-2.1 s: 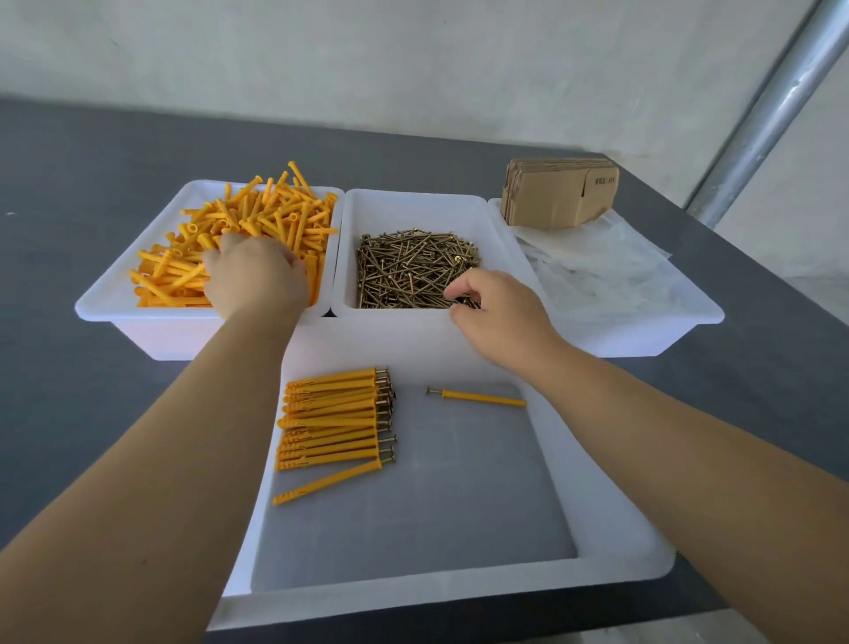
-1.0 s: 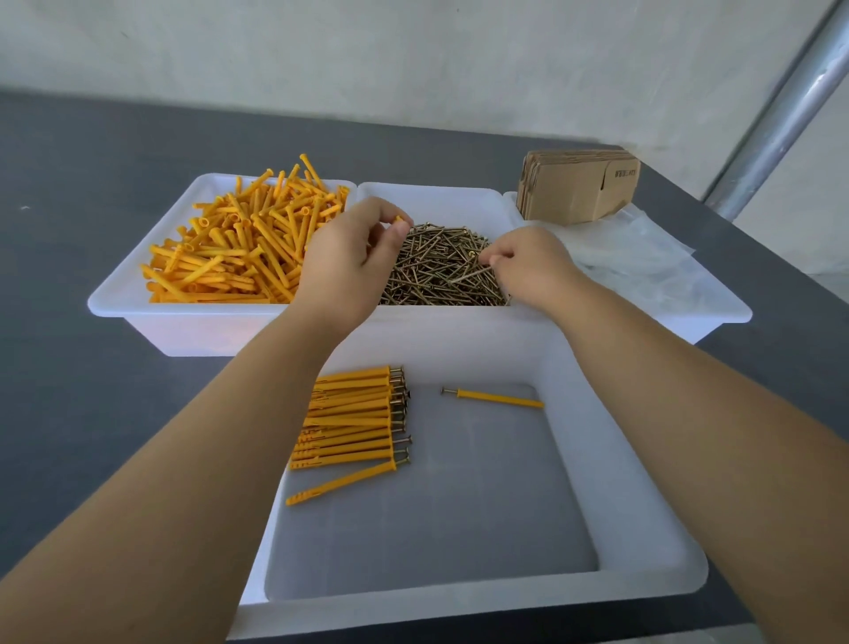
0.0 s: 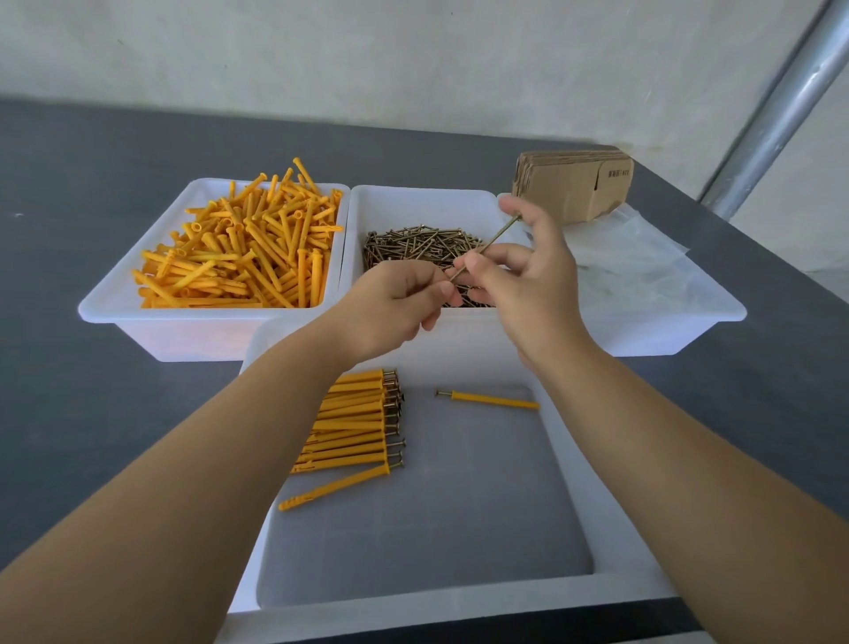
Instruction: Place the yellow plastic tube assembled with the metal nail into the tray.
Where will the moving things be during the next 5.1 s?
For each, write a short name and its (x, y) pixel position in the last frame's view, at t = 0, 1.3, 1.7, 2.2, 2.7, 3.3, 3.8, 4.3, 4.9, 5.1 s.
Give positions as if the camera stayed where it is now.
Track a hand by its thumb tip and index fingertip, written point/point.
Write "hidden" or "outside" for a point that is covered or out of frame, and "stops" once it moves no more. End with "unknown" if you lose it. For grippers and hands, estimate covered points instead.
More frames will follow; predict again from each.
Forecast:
yellow plastic tube: hidden hidden hidden hidden (357, 196) (409, 337) (408, 331) (474, 369) (511, 417) (515, 413)
left hand: (443, 283)/(441, 309) (488, 399)/(487, 394) (333, 218)/(325, 221) (315, 265)/(317, 286) (347, 211)/(367, 170) (453, 291)/(451, 283) (445, 284)/(449, 281) (471, 333)/(476, 319) (475, 403)/(478, 403) (480, 404)/(478, 395)
right hand: (471, 258)/(500, 205) (503, 249)/(490, 239) (484, 267)/(469, 250) (452, 308)/(455, 313) (472, 242)/(471, 217) (490, 232)/(492, 205) (493, 230)/(497, 202) (529, 217)/(503, 228) (505, 239)/(487, 244) (488, 245)/(473, 251)

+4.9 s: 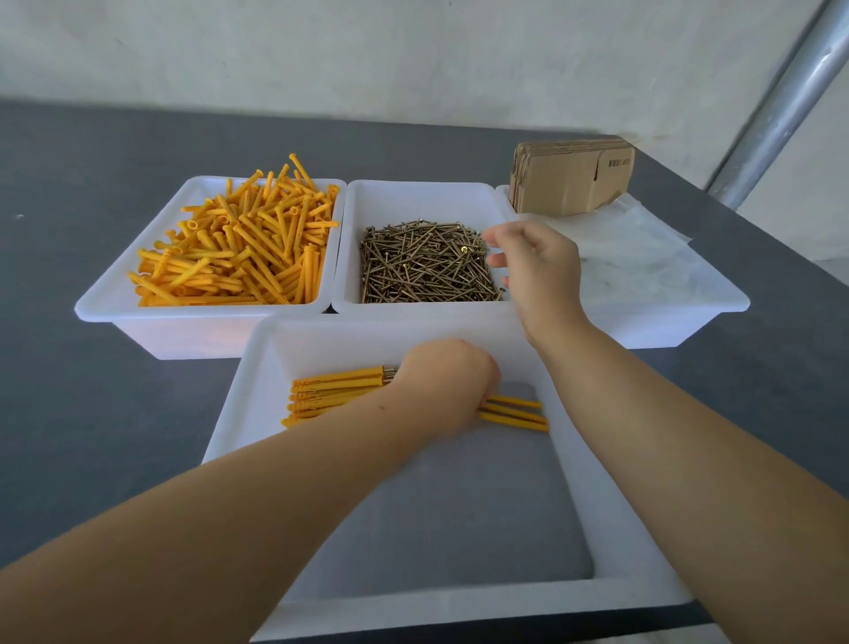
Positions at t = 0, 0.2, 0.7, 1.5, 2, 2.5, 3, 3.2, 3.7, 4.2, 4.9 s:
yellow plastic tube: (507, 412) (511, 407) (493, 395) stops
yellow plastic tube: hidden hidden hidden hidden hidden (420, 365) (421, 350) (424, 348) (505, 405) (494, 400) (494, 400)
metal nail: hidden hidden hidden hidden (480, 267) (498, 252) (453, 284) (457, 282) hidden hidden hidden
left hand: (471, 398)/(474, 398) (477, 398)/(475, 389) (493, 323)/(457, 331) (310, 260)/(318, 272) (266, 229)/(274, 193) (453, 314)/(463, 311) (453, 292)/(457, 277) (457, 296)/(466, 278) (465, 410)/(472, 411) (482, 373)/(461, 369) (314, 267)/(321, 282)
right hand: (499, 232)/(480, 237) (482, 238)/(468, 244) (467, 298)/(464, 307) (450, 287)/(441, 291) (491, 253)/(494, 223) (508, 237)/(512, 228) (474, 247)/(455, 256) (515, 229)/(487, 233) (498, 245)/(481, 250) (484, 253)/(466, 249) (468, 302)/(480, 319)

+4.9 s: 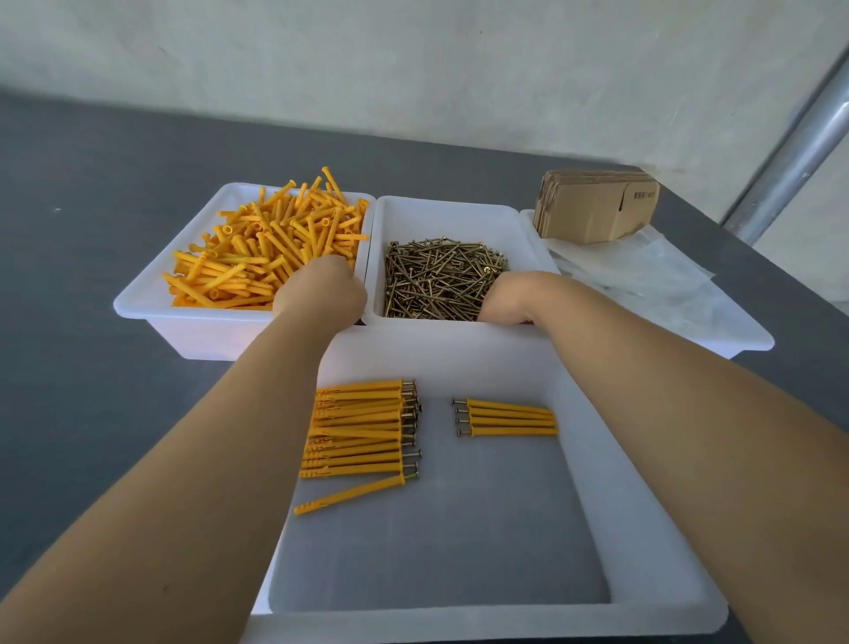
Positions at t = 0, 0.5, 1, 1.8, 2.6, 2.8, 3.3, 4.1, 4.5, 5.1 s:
yellow plastic tube: hidden (352, 221) hidden hidden (422, 334) (442, 362) (454, 378) (494, 419) (525, 440) (518, 441)
metal nail: hidden hidden hidden (467, 291) (520, 270) (521, 267) (510, 274) hidden hidden hidden
left hand: (343, 278)/(348, 293) (357, 240)/(359, 211) (418, 264)/(430, 255) (427, 269)/(431, 274) (460, 288)/(474, 289) (475, 314)/(479, 310) (480, 331)/(471, 323) (506, 375)/(492, 358) (495, 419)/(499, 414) (527, 390)/(508, 378)
right hand: (490, 322)/(502, 340) (472, 301)/(475, 306) (450, 324)/(460, 317) (500, 282)/(491, 269) (485, 294)/(491, 272) (488, 285)/(553, 223) (500, 277)/(513, 236) (557, 253)/(521, 266) (535, 264)/(504, 276) (532, 269)/(507, 281)

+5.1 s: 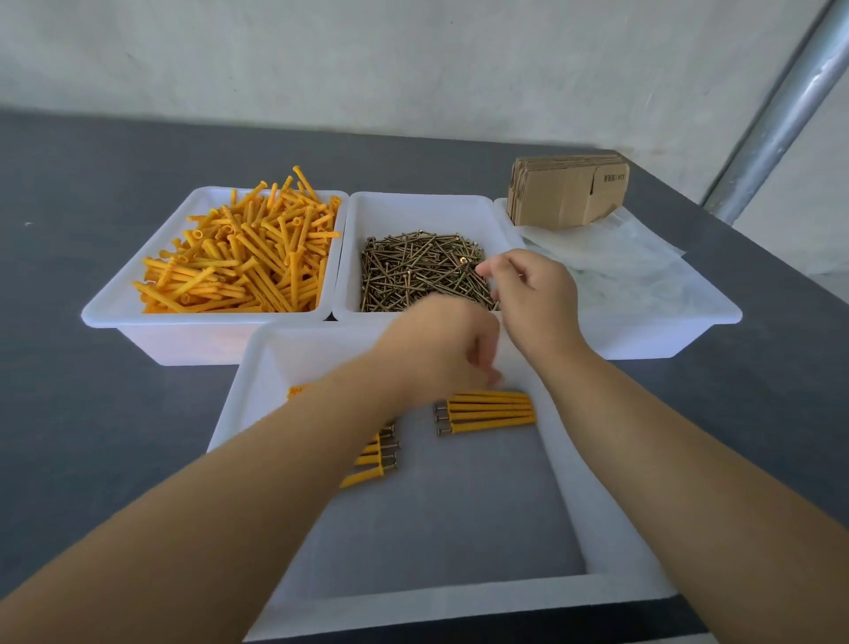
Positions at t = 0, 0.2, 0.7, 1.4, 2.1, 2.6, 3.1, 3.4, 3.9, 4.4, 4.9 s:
yellow plastic tube: hidden hidden hidden (305, 220) (428, 361) (421, 352) (498, 426) (506, 414) (490, 415) stops
metal nail: hidden hidden hidden (494, 273) (469, 264) (447, 277) hidden hidden hidden hidden hidden
left hand: (499, 376)/(479, 365) (350, 232)/(359, 225) (302, 287)/(309, 283) (309, 228)/(300, 201) (449, 304)/(448, 286) (446, 296)/(445, 272) (475, 416)/(475, 393) (466, 429)/(468, 426) (368, 233)/(359, 235) (291, 290)/(291, 289) (285, 264)/(299, 252)
right hand: (499, 256)/(476, 270) (496, 265)/(481, 267) (455, 320)/(445, 325) (510, 263)/(494, 271) (463, 270)/(481, 217) (446, 276)/(436, 244) (507, 240)/(488, 243) (486, 252)/(470, 256) (486, 269)/(471, 254) (456, 302)/(471, 319) (432, 319)/(457, 312)

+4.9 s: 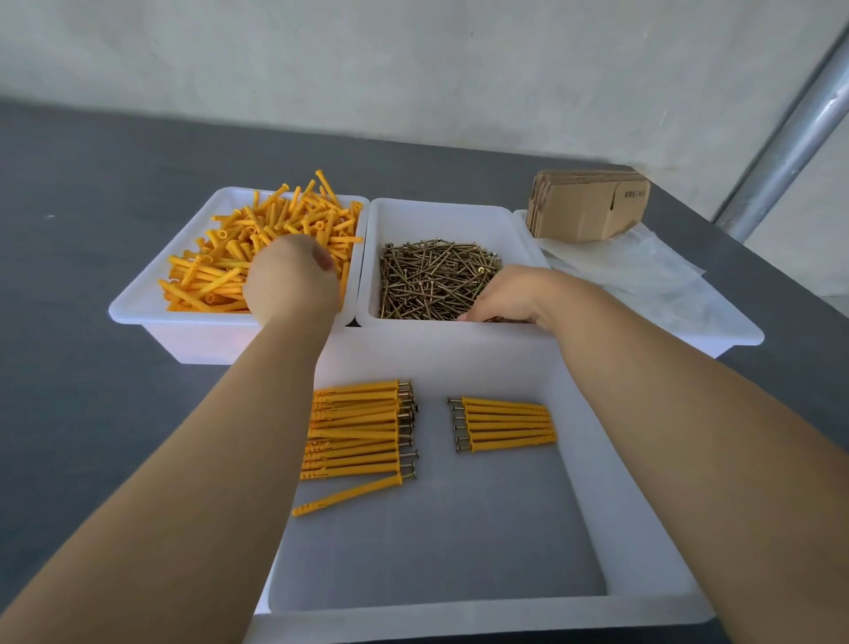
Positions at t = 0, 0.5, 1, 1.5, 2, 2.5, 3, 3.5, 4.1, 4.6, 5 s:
yellow plastic tube: hidden (411, 281) (416, 365) (416, 363) (511, 462) (531, 456) (518, 458) stops
metal nail: hidden (506, 266) (499, 297) (485, 289) hidden hidden hidden hidden hidden hidden hidden
yellow plastic tube: hidden hidden hidden hidden hidden hidden hidden hidden hidden (422, 294) (416, 347)
left hand: (310, 266)/(324, 255) (415, 270)/(438, 234) (473, 303)/(478, 336) (477, 287)/(479, 310) (511, 425)/(510, 418) (495, 444)/(496, 433) (498, 312)/(470, 329) (345, 279)/(333, 292) (332, 286)/(325, 298) (426, 282)/(428, 241) (437, 294)/(462, 297)
right hand: (453, 327)/(477, 321) (493, 266)/(497, 264) (523, 261)/(517, 265) (512, 243)/(484, 272) (540, 256)/(518, 270) (527, 269)/(509, 273) (514, 274)/(497, 270) (474, 315)/(487, 334) (498, 275)/(503, 259) (522, 259)/(525, 247) (518, 260)/(525, 256)

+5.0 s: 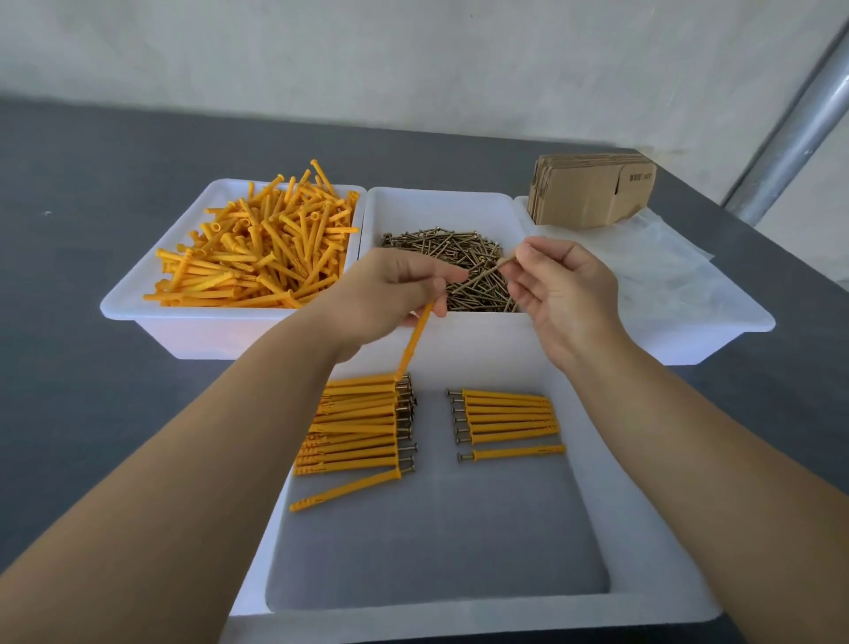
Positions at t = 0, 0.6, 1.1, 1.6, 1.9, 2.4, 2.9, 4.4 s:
yellow plastic tube: (414, 340) (422, 360) (523, 425) (519, 439) stops
metal nail: (484, 274) (468, 291) hidden hidden hidden hidden hidden hidden
left hand: (434, 285)/(460, 288) (458, 312)/(477, 270) (513, 421)/(514, 398) (486, 405)/(488, 408) (480, 284)/(473, 293) (302, 295)/(285, 287) (283, 287)/(296, 267) (450, 280)/(465, 297)
right hand: (517, 248)/(525, 244) (490, 252)/(480, 267) (534, 240)/(506, 254) (523, 249)/(503, 260) (501, 257)/(484, 260) (477, 311)/(480, 304) (470, 298)/(464, 294) (528, 228)/(520, 234)

